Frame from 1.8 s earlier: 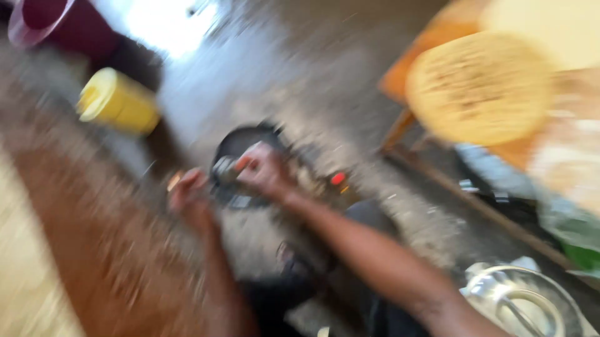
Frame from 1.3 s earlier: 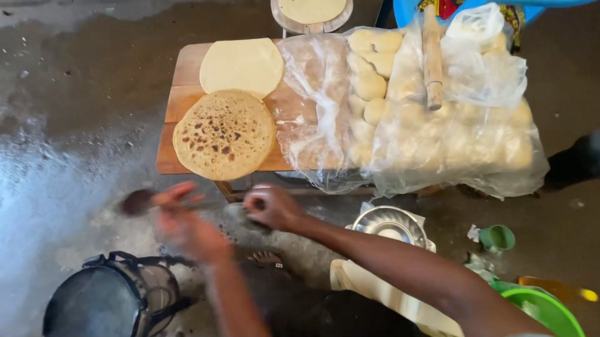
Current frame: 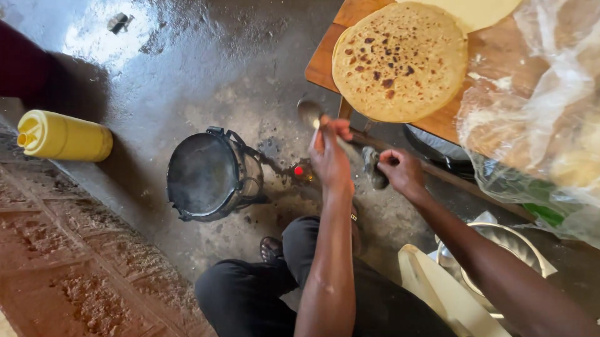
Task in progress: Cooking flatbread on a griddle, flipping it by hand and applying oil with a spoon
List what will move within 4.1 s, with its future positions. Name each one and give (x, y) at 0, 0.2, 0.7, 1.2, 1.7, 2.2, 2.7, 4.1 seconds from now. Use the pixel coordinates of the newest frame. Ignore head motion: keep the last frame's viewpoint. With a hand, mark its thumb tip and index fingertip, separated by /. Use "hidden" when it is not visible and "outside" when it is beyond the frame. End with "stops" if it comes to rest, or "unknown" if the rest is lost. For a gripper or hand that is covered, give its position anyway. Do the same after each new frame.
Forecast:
metal spoon: (321, 123) (329, 91) (330, 96) (378, 96) outside (461, 14) (434, 3) (223, 131)
crumpled grey cloth: (373, 167) (370, 143) (367, 138) stops
stack of browned flatbreads: (399, 62) (399, 62) (399, 62) (399, 62) (400, 68) (402, 66) (398, 66) (222, 169)
left hand: (323, 121)/(347, 127) (332, 87)/(355, 97) (333, 86)/(354, 95) (389, 92)/(405, 100) (350, 104)/(349, 106) (356, 64)/(356, 78) (356, 73)/(354, 70) (197, 189)/(199, 185)
right hand: (378, 164)/(380, 160) (374, 141)/(378, 135) (372, 147)/(374, 140) (375, 139)/(370, 139) (468, 51)/(470, 37) (434, 41)/(467, 49) (418, 37)/(441, 41) (225, 140)/(238, 138)

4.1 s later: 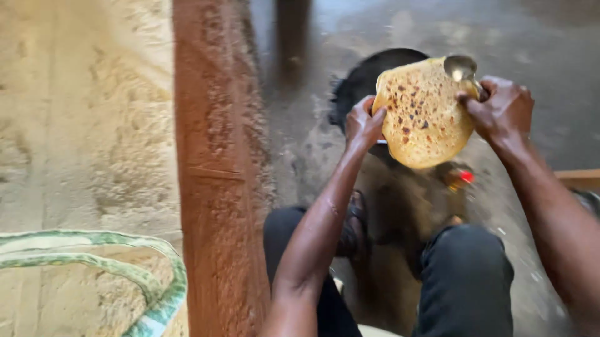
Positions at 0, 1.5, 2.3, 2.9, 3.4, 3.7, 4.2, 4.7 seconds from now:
metal spoon: (468, 77) (456, 84) (432, 104) (493, 197) (514, 126) (532, 62) (547, 66) (530, 140)
stack of browned flatbreads: (425, 112) (381, 95) (364, 109) (370, 104) (376, 105) (381, 104) (379, 103) (393, 98)
oil bottle with red cap: (458, 180) (458, 180) (459, 177) (459, 175) (474, 101) (445, 96) (448, 91) (486, 136)
left hand: (383, 108)/(383, 105) (404, 83)/(389, 66) (357, 103)/(355, 102) (370, 94)/(365, 90) (381, 96)/(379, 97) (389, 93)/(391, 90) (388, 93)/(393, 93) (413, 120)/(423, 89)
right hand: (460, 88)/(471, 97) (454, 85)/(453, 87) (458, 92)/(440, 106) (443, 183)/(459, 164) (459, 115)/(479, 108) (473, 74)/(475, 76) (471, 99)/(487, 92) (466, 152)/(489, 135)

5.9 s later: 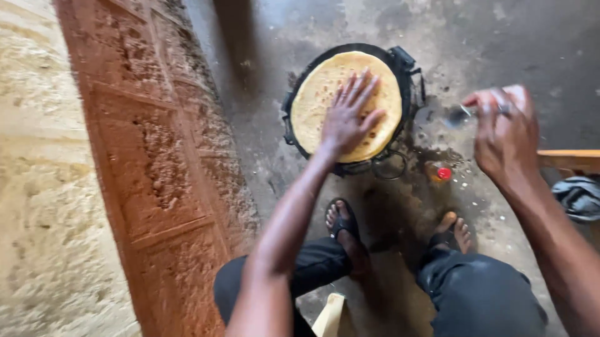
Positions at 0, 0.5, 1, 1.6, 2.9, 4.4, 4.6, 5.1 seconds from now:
metal spoon: (469, 112) (415, 87) (488, 116) outside outside (521, 104) (431, 31) (423, 12)
stack of browned flatbreads: (346, 107) (335, 102) (329, 104) (510, 68) outside outside hidden hidden
pale rolled dough round: hidden hidden hidden hidden outside (422, 186) (321, 112) (344, 95)
left hand: (384, 112)/(377, 78) (371, 95)/(357, 68) (336, 85)/(335, 71) (492, 45)/(517, 42) outside (428, 125)/(404, 98) (353, 82)/(332, 54) (379, 90)/(357, 59)
right hand: (490, 94)/(463, 105) (426, 94)/(416, 84) (348, 108)/(336, 109) outside outside (513, 132)/(500, 144) (435, 58)/(422, 68) (424, 40)/(419, 52)

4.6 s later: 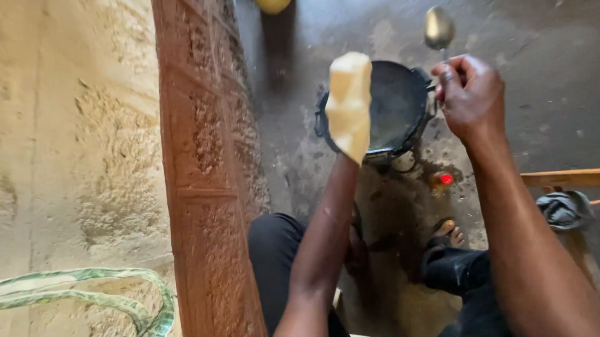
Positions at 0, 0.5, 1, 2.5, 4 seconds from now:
metal spoon: (442, 47) (438, 37) (446, 38) (431, 55) outside
pale rolled dough round: (350, 105) (367, 100) (368, 106) (369, 104) (362, 124)
left hand: (376, 89)/(363, 64) (395, 102)/(380, 75) (395, 102)/(379, 80) (393, 99)/(367, 82) outside
right hand: (444, 67)/(433, 75) (437, 57)/(432, 67) (443, 60)/(438, 69) (434, 71)/(429, 80) outside

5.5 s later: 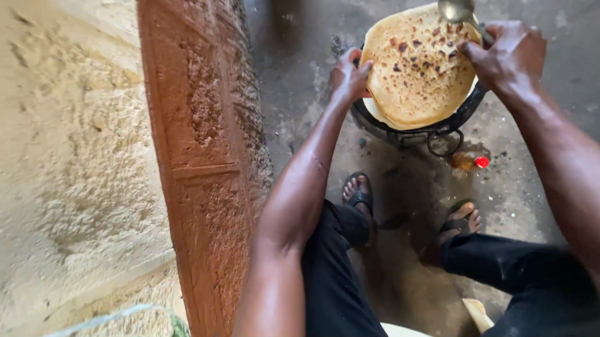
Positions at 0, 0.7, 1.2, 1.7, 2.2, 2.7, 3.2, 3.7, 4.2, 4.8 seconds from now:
metal spoon: (466, 19) (467, 33) (507, 31) (515, 36) (497, 57) (501, 131) (503, 180) (547, 131) outside hidden
stack of browned flatbreads: (420, 67) (417, 74) (409, 62) (403, 75) (409, 81) (377, 84) (380, 89) (383, 85) (385, 82) (396, 77)
pale rolled dough round: (374, 111) hidden hidden hidden hidden (408, 80) (411, 85) (416, 76) (415, 75) (437, 86)
oil bottle with red cap: (471, 162) (471, 162) (471, 162) (471, 162) (471, 162) (471, 162) (462, 160) (512, 113) (498, 71) (505, 56)
left hand: (372, 62)/(366, 56) (364, 60)/(356, 47) (431, 49)/(412, 28) (445, 70)/(435, 37) (419, 53)/(409, 50) (392, 66)/(394, 56) (397, 68)/(398, 61) (400, 66)/(400, 60) (403, 68)/(409, 64) (428, 63)/(421, 53)
right hand: (459, 40)/(476, 53) (475, 56)/(481, 59) (540, 34)/(526, 33) (544, 17)/(530, 27) (542, 35)/(514, 48) outside (449, 169)/(462, 148) (492, 110)/(505, 111) (491, 98)/(547, 63) (466, 80)/(522, 54)

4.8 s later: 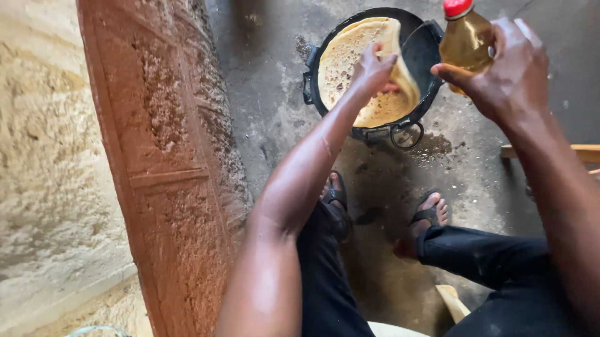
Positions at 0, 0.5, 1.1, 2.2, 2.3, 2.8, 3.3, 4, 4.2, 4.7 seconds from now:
metal spoon: hidden hidden (488, 163) hidden hidden (454, 33) hidden hidden hidden (470, 38)
stack of browned flatbreads: (366, 72) (369, 64) (379, 66) (378, 73) (371, 63) (374, 72) (367, 67) (369, 55) (366, 66) (370, 63)
oil bottle with red cap: (466, 45) (490, 85) (442, 155) (453, 150) stops
left hand: (395, 57)/(388, 48) (398, 48)/(376, 29) (410, 69)/(406, 32) (417, 77)/(413, 43) (407, 62)/(397, 30) (414, 60)/(401, 32) (400, 74)/(401, 44) (409, 72)/(409, 35) (403, 63)/(400, 35) (416, 69)/(413, 32)
right hand: (432, 71)/(481, 44) (458, 104)/(490, 74) (437, 165)/(441, 140) (487, 20)/(459, 49) (483, 24)/(454, 45) (463, 40)/(450, 39) (458, 47)/(443, 39) (474, 39)/(463, 34) (480, 32)/(464, 33) (485, 37)/(468, 36)

